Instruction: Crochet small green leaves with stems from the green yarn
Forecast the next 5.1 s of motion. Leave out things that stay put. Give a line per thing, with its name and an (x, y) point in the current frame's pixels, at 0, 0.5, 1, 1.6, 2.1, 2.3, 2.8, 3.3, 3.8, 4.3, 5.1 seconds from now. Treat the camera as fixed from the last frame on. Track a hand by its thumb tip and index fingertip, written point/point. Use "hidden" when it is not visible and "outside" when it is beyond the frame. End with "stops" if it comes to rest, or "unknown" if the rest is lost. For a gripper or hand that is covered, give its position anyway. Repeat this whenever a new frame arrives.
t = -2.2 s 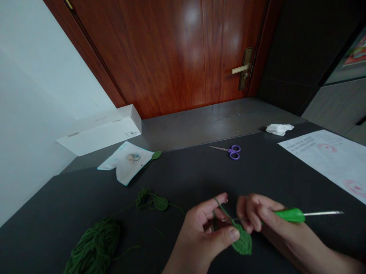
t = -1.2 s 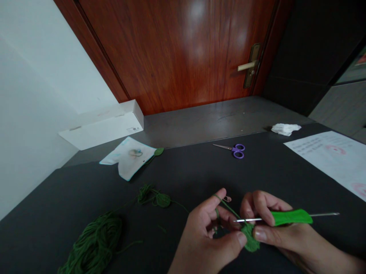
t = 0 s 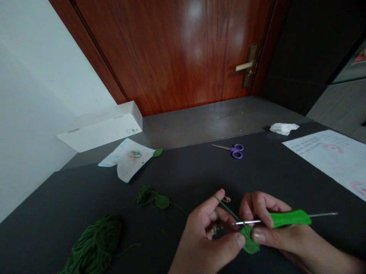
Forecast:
green-handled crochet hook: (286, 218) (291, 211) (314, 230) (301, 258) (293, 254) (283, 258) (289, 256) (279, 257) (297, 229) (275, 266) (344, 265)
green crochet leaf in progress: (249, 240) (250, 241) (250, 244) (245, 236) (238, 228) (235, 220) (232, 215) (230, 216) (229, 214) (243, 231) (251, 260)
left hand: (245, 239)/(224, 191) (244, 241)/(225, 193) (245, 241)/(226, 194) (237, 234)/(221, 190) (230, 228)/(218, 189) (226, 223)/(214, 186) (223, 220)/(208, 182) (220, 221)/(205, 181) (220, 219)/(203, 179) (243, 230)/(213, 188) (250, 257)/(229, 196)
right hand: (255, 235)/(272, 233) (270, 191)/(275, 231) (284, 214)/(292, 260) outside (283, 273)/(270, 271) outside/(262, 267) (280, 258)/(271, 268) (267, 268)/(263, 271) (266, 217)/(269, 247) (253, 255)/(255, 262) (305, 260)/outside

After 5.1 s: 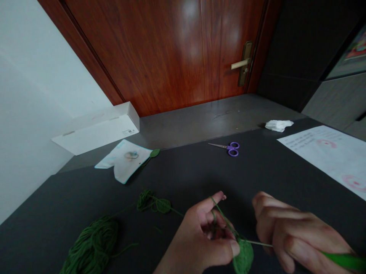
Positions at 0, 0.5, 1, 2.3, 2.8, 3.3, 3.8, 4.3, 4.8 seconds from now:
green-handled crochet hook: (326, 257) (278, 265) (293, 217) (299, 219) (340, 244) (286, 269) (296, 212) (275, 245) (255, 241)
green crochet leaf in progress: (243, 256) (245, 261) (250, 263) (251, 263) (251, 265) (247, 262) (250, 259) (239, 226) (239, 227)
small green crocheted leaf with tangled yarn: (163, 205) (167, 210) (170, 213) (174, 217) stops
left hand: (241, 253)/(223, 195) (243, 264)/(234, 204) outside/(251, 213) (245, 271)/(247, 209) (245, 270)/(250, 210) (240, 262)/(244, 208) (247, 260)/(246, 204) (240, 233)/(206, 179) (238, 230)/(194, 180)
right hand: (289, 254)/outside outside (262, 204)/(289, 261) (268, 206)/(295, 265) (292, 236)/outside outside (261, 197)/(288, 247) (299, 266)/outside (259, 256)/(256, 262)

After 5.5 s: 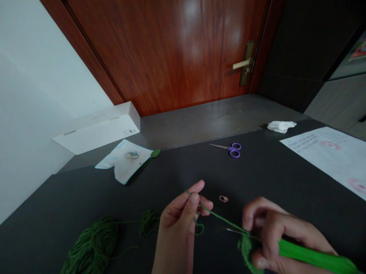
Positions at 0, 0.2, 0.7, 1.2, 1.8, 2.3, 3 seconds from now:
green-handled crochet hook: (300, 254) (295, 246) (304, 249) (296, 245) (293, 236) (295, 237) (288, 238)
green crochet leaf in progress: (248, 251) (247, 257) (259, 271) (256, 267) (261, 256) (250, 248) (244, 251)
small green crocheted leaf with tangled yarn: (173, 223) (172, 224) (170, 226) (166, 226) stops
left hand: (198, 194)/(202, 184) (194, 194)/(196, 185) (170, 187)/(175, 183) (221, 249)/(225, 199) (190, 220)/(212, 261) (241, 267)/(226, 191) (221, 237)/(218, 187)
right hand: (252, 261)/(271, 267) outside/(272, 268) outside outside/(293, 270) outside/(290, 259) (258, 251)/(269, 247) (244, 252)/(259, 254)

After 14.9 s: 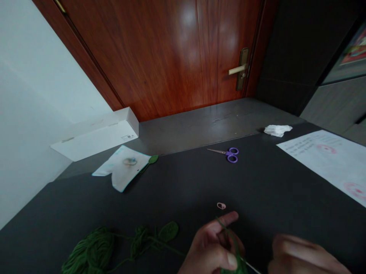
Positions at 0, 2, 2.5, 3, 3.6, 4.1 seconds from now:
green-handled crochet hook: hidden hidden hidden hidden outside (268, 265)
green crochet leaf in progress: (237, 266) (239, 261) (242, 267) (247, 269) (247, 271) (237, 261)
left hand: (234, 271)/(239, 217) (239, 247)/(210, 201) (246, 268)/(213, 202) (248, 272)/(219, 198) outside/(234, 213) (239, 247)/(211, 194)

